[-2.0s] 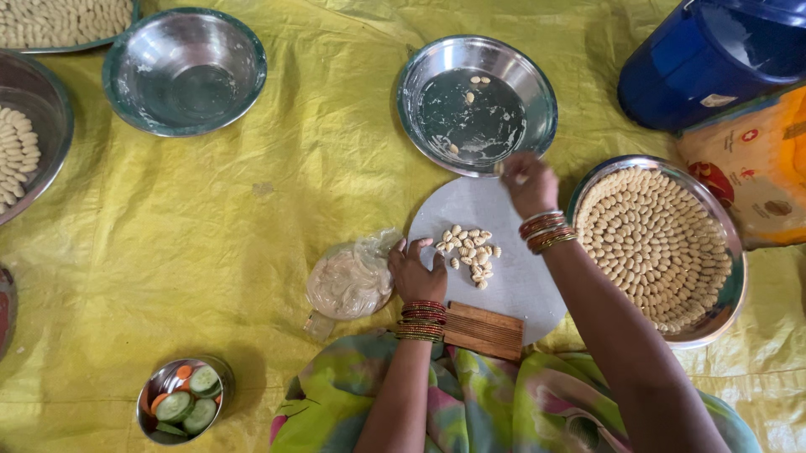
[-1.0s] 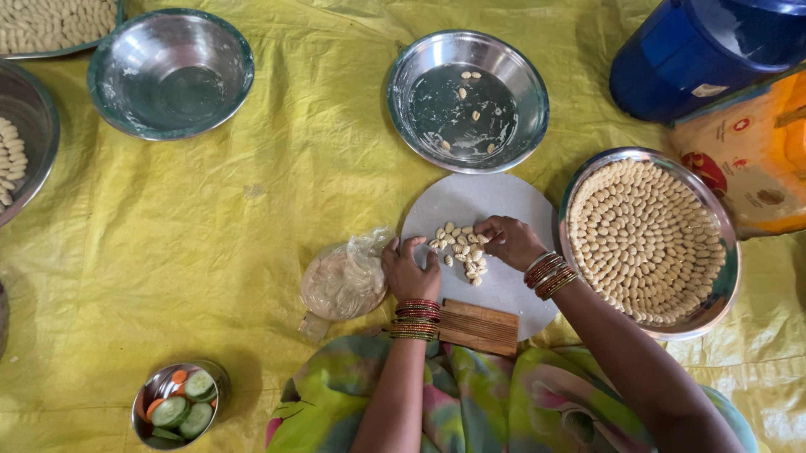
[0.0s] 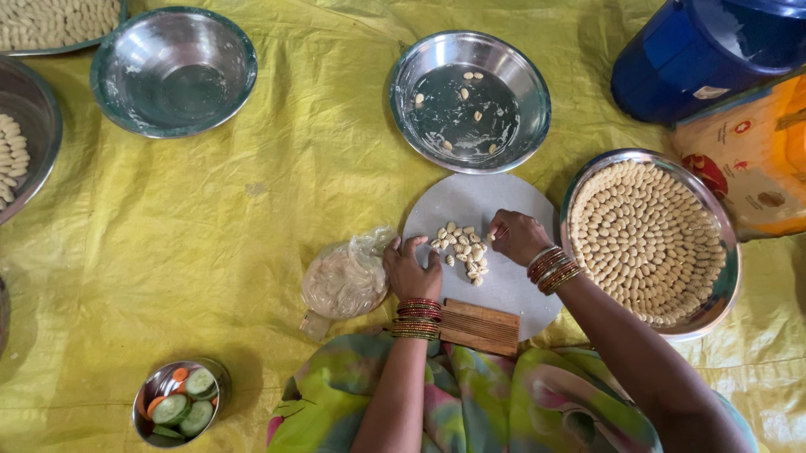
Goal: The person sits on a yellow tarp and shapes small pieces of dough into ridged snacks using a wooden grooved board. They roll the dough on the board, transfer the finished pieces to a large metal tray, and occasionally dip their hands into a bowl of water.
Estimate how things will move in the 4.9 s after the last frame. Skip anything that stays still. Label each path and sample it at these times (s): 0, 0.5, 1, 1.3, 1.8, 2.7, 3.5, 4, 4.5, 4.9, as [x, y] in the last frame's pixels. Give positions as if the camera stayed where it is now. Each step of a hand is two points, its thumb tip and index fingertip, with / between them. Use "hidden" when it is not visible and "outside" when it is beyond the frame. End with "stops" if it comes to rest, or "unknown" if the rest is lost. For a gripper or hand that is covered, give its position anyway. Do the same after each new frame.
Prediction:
right hand: [493, 240]/[494, 230] [455, 223]/[456, 203] [467, 199]/[476, 188] [473, 218]/[472, 201] [489, 208]/[492, 202] [508, 179]/[507, 161] [471, 214]/[473, 213] [466, 242]/[468, 224] [475, 231]/[477, 224] [495, 238]/[483, 225]

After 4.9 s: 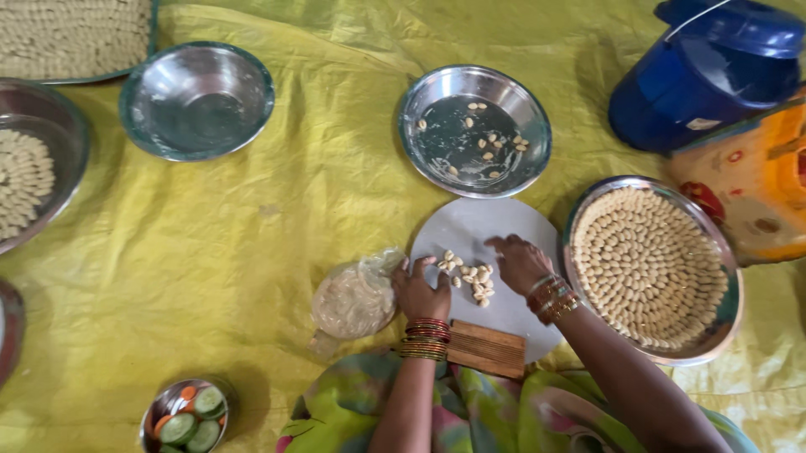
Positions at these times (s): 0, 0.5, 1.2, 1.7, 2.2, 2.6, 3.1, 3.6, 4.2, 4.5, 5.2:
small ridged dough piece: hidden hidden hidden hidden hidden hidden hidden [484, 241] [479, 246] [491, 200] hidden
right hand: [497, 258]/[485, 246] [493, 278]/[491, 268] [479, 276]/[483, 267] [490, 265]/[488, 258] [480, 279]/[475, 257] [483, 263]/[481, 258] [482, 275]/[479, 261] [501, 229]/[494, 228] [480, 254]/[476, 243] [501, 206]/[496, 189] [454, 263]/[451, 256]

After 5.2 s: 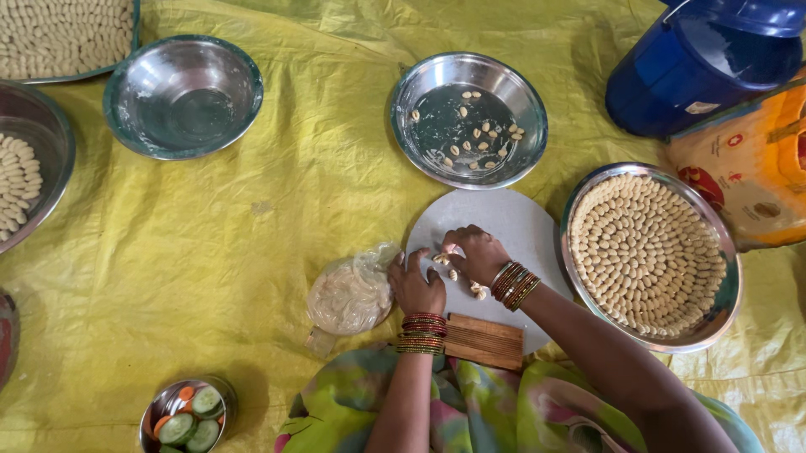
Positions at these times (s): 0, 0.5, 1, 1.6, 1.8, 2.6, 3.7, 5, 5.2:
right hand: [451, 257]/[448, 251] [461, 224]/[459, 203] [452, 262]/[452, 252] [436, 273]/[422, 250] [443, 270]/[427, 250] [452, 262]/[451, 247] [463, 279]/[444, 270] [467, 224]/[469, 208] [462, 275]/[464, 265]

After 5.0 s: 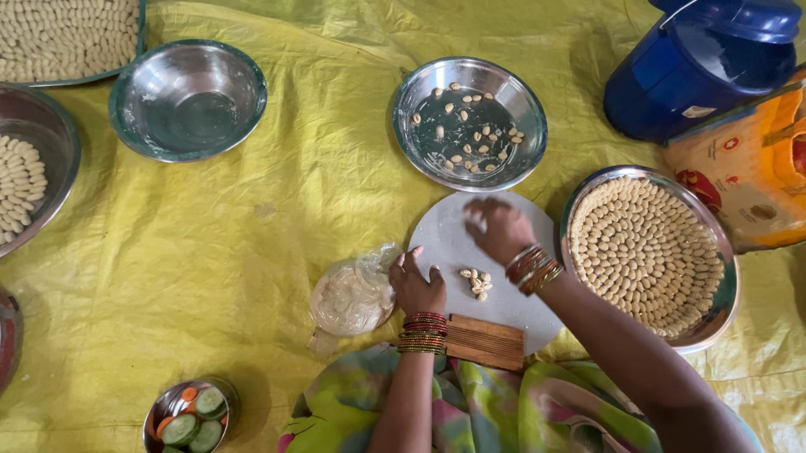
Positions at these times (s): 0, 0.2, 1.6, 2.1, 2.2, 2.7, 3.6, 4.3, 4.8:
right hand: [466, 225]/[468, 209] [461, 276]/[463, 265] [473, 221]/[472, 212] [465, 278]/[469, 268] [471, 285]/[472, 280] [465, 271]/[467, 261] [484, 227]/[484, 217] [498, 236]/[492, 224] [486, 290]/[477, 275]

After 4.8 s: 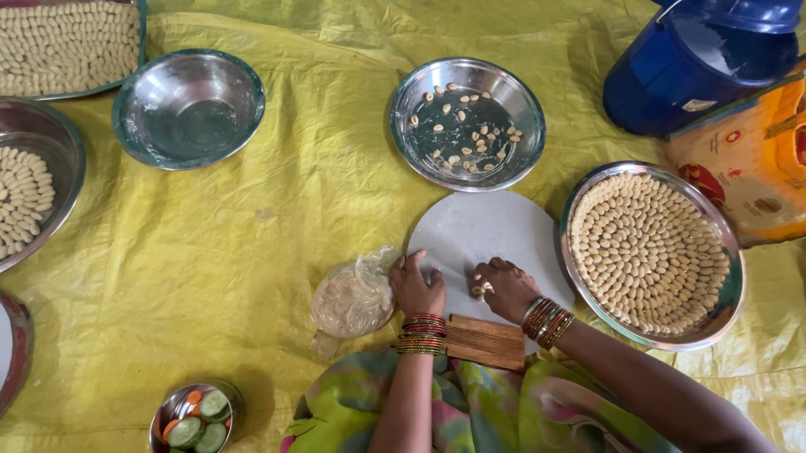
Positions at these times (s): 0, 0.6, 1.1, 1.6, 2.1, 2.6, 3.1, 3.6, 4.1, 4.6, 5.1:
wooden grooved comb board: [485, 342] [485, 342] [485, 342] [485, 342] [485, 342] [479, 344] [490, 300] [494, 307] stops
clear plastic bag of dough: [353, 297] [353, 297] [353, 297] [353, 297] [353, 297] [356, 300] [340, 293] [342, 291] [347, 291] [376, 274] [370, 270]
left hand: [435, 273]/[421, 253] [435, 274]/[419, 254] [437, 273]/[423, 254] [438, 272]/[419, 253] [439, 274]/[420, 254] [424, 280]/[408, 259] [350, 288]/[345, 285] [339, 312]/[324, 300] [375, 327]/[342, 291] [373, 296]/[362, 260] [398, 285]/[383, 287]
right hand: [486, 292]/[476, 277] [511, 203]/[507, 193] [478, 297]/[476, 289] [486, 255]/[482, 250] [496, 266]/[489, 250] [470, 373]/[462, 319] [493, 326]/[469, 298] [420, 325]/[412, 299] [371, 272]/[371, 268] [418, 282]/[414, 297] [419, 325]/[402, 299]

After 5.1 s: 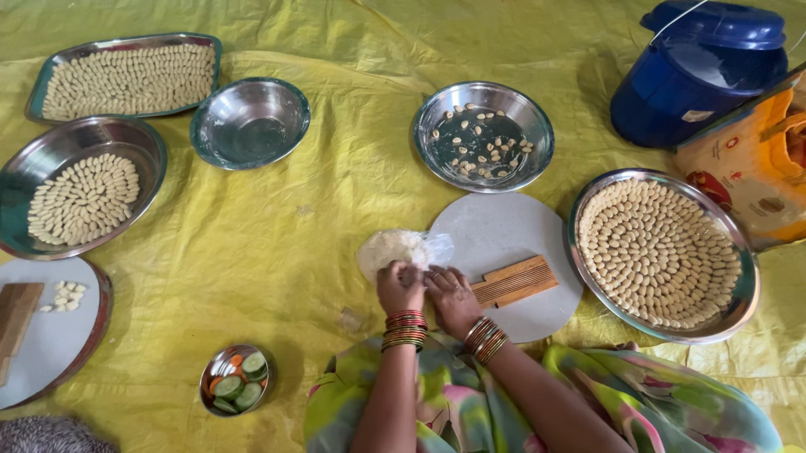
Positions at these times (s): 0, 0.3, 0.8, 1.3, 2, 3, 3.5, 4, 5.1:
clear plastic bag of dough: [397, 254] [396, 253] [393, 248] [397, 251] [399, 258] [398, 268] [406, 265] [380, 258] [388, 257]
lump of dough: hidden hidden hidden hidden hidden [433, 294] [540, 285] [527, 267] [489, 286]
left hand: [420, 265]/[407, 268] [390, 254]/[392, 263] [385, 245]/[387, 253] [383, 241]/[386, 248] [379, 252]/[379, 243] [407, 283]/[409, 245] [430, 285]/[408, 249] [395, 271]/[372, 235] [461, 259]/[460, 247]
right hand: [437, 298]/[422, 273] [440, 297]/[428, 280] [399, 262]/[404, 251] [415, 259]/[413, 250] [399, 268]/[408, 255] [428, 290]/[412, 285] [558, 304]/[538, 268] [539, 268]/[545, 256] [499, 281]/[478, 261]

